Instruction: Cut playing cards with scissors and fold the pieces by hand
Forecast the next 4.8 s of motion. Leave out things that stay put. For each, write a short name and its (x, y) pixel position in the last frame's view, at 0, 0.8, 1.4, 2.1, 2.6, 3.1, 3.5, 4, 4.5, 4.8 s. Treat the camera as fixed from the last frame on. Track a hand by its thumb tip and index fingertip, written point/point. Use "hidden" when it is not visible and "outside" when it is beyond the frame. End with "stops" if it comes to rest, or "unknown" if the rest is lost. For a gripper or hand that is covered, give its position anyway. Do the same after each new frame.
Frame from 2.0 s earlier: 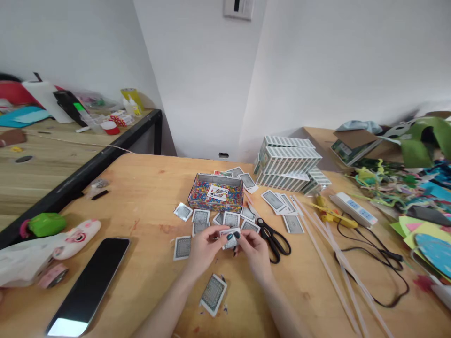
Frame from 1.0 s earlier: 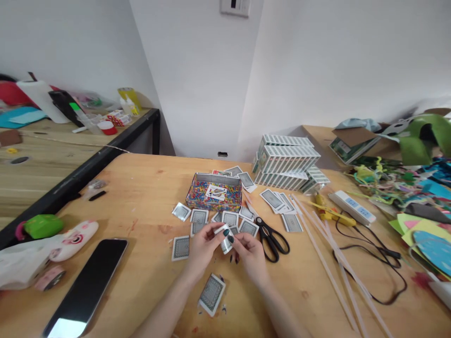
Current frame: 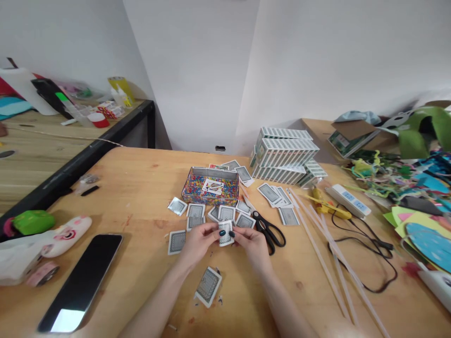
left hand: (226, 232)/(228, 229) (224, 232)/(224, 229) (223, 232)/(224, 231) (222, 232)/(223, 235) (223, 232)/(222, 236) (223, 232)/(221, 238) (221, 232)/(222, 233) (217, 231)/(225, 225) (221, 228)/(221, 226) (220, 228)/(221, 226)

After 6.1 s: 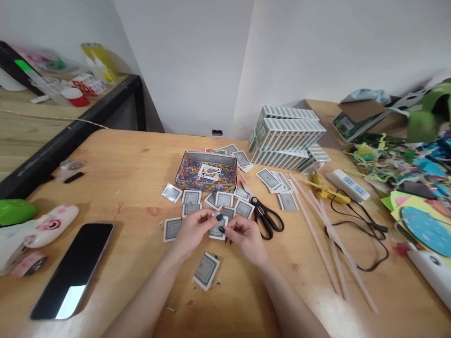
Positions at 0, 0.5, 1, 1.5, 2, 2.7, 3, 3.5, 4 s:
red hearts playing card: (218, 227) (217, 228) (215, 231) (215, 232) (218, 228) (220, 223) (224, 215) stops
left hand: (221, 218)/(221, 218) (218, 216)/(216, 221) (214, 216)/(211, 227) (213, 215)/(212, 227) (214, 215)/(209, 232) (216, 212)/(216, 224) (223, 217)/(216, 228) (221, 216)/(217, 232) (221, 216)/(222, 230)
right hand: (223, 228)/(227, 234) (220, 229)/(226, 235) (218, 231)/(223, 237) (217, 231)/(221, 238) (222, 228)/(226, 233) (223, 226)/(227, 237) (228, 220)/(229, 228) (229, 219)/(230, 225) (232, 221)/(233, 226)

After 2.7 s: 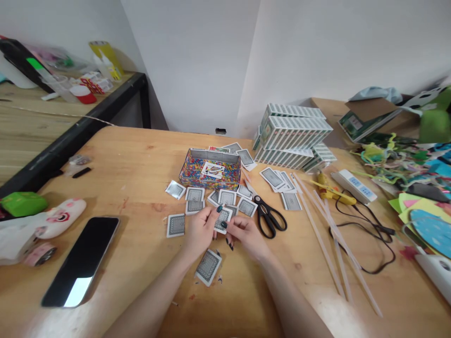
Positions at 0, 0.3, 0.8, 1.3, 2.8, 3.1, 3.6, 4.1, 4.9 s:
red hearts playing card: (223, 221) (228, 213) (227, 211) (228, 211) (223, 230) (223, 231) (228, 224) (231, 226) (232, 222)
left hand: (219, 210)/(219, 221) (226, 214)/(219, 225) (224, 214)/(220, 229) (224, 213)/(225, 227) (223, 224)/(234, 217) (222, 228)/(232, 222) (225, 228)/(233, 222) (225, 230)/(235, 227) (226, 228)/(221, 239)
right hand: (226, 223)/(230, 234) (231, 217)/(232, 225) (232, 216)/(233, 222) (235, 218)/(236, 223) (220, 243)/(227, 213) (221, 245)/(222, 218) (223, 236)/(229, 212) (224, 237)/(228, 214) (227, 231)/(230, 211)

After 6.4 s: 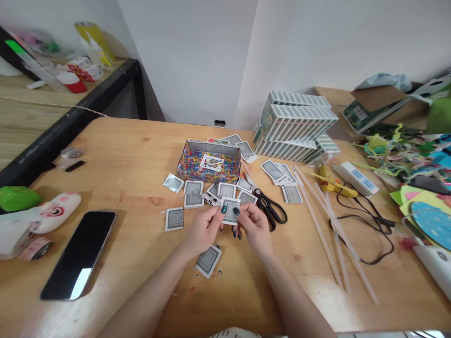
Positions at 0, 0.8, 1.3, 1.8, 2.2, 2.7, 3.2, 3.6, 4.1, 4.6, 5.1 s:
red hearts playing card: (230, 211) (232, 214) (234, 216) (235, 218) (234, 217) (235, 216) (235, 214) (229, 206) (224, 212) (228, 218) (230, 223)
left hand: (224, 211)/(220, 227) (227, 215)/(221, 232) (228, 216)/(222, 233) (229, 218)/(222, 235) (227, 217)/(221, 234) (229, 220)/(226, 236) (226, 217)/(226, 230) (215, 207)/(222, 191) (219, 205)/(220, 208) (220, 210)/(216, 222) (222, 214)/(214, 228)
right hand: (237, 212)/(237, 215) (240, 209)/(240, 211) (242, 209)/(243, 215) (243, 210)/(242, 215) (244, 208)/(241, 212) (243, 211)/(239, 207) (247, 208)/(243, 212) (238, 209)/(240, 201) (232, 214)/(231, 204) (234, 212)/(231, 212) (235, 214)/(235, 218)

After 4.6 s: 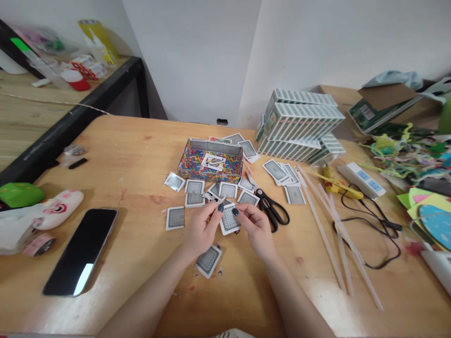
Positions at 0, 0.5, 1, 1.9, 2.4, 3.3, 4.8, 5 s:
red hearts playing card: (229, 219) (231, 224) (236, 229) (237, 230) (236, 209) (234, 214) (229, 209) (227, 217)
left hand: (221, 210)/(217, 222) (223, 214)/(215, 228) (226, 218)/(217, 232) (228, 218)/(219, 232) (225, 213)/(227, 219) (225, 221)/(233, 211) (221, 210)/(225, 210) (221, 212)/(226, 214)
right hand: (236, 212)/(232, 212) (236, 214)/(236, 219) (238, 213)/(239, 222) (241, 216)/(245, 229) (245, 206)/(240, 208) (251, 214)/(237, 211) (237, 211)/(235, 211) (229, 215)/(227, 222)

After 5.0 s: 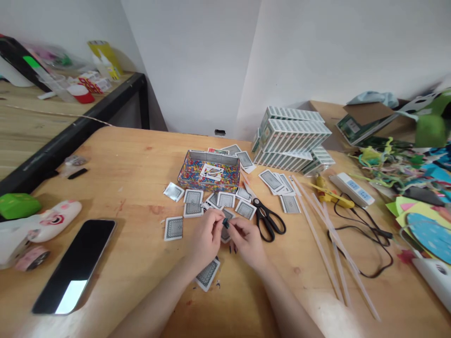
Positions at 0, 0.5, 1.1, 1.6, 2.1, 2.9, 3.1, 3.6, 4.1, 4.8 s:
red hearts playing card: (225, 227) (221, 232) (210, 223) (223, 226) (222, 222) (227, 215) (222, 207) (210, 196) (204, 194) (191, 192)
black-handled scissors: (262, 210) (262, 210) (262, 210) (262, 210) (262, 210) (262, 210) (262, 210) (262, 212) (264, 211) (219, 235)
left hand: (220, 222)/(224, 224) (216, 221)/(219, 224) (206, 211)/(207, 217) (220, 220)/(224, 215) (225, 231)/(224, 213) (222, 220)/(223, 221) (216, 215)/(216, 221) (204, 205)/(203, 216) (198, 203)/(198, 215) (184, 200)/(185, 208)
right hand: (227, 225)/(225, 232) (224, 233)/(214, 234) (227, 237)/(216, 233) (226, 225)/(226, 235) (219, 242)/(220, 219) (240, 216)/(232, 221) (253, 212)/(248, 214) (265, 221)/(268, 220) (264, 219)/(272, 228) (225, 256)/(220, 257)

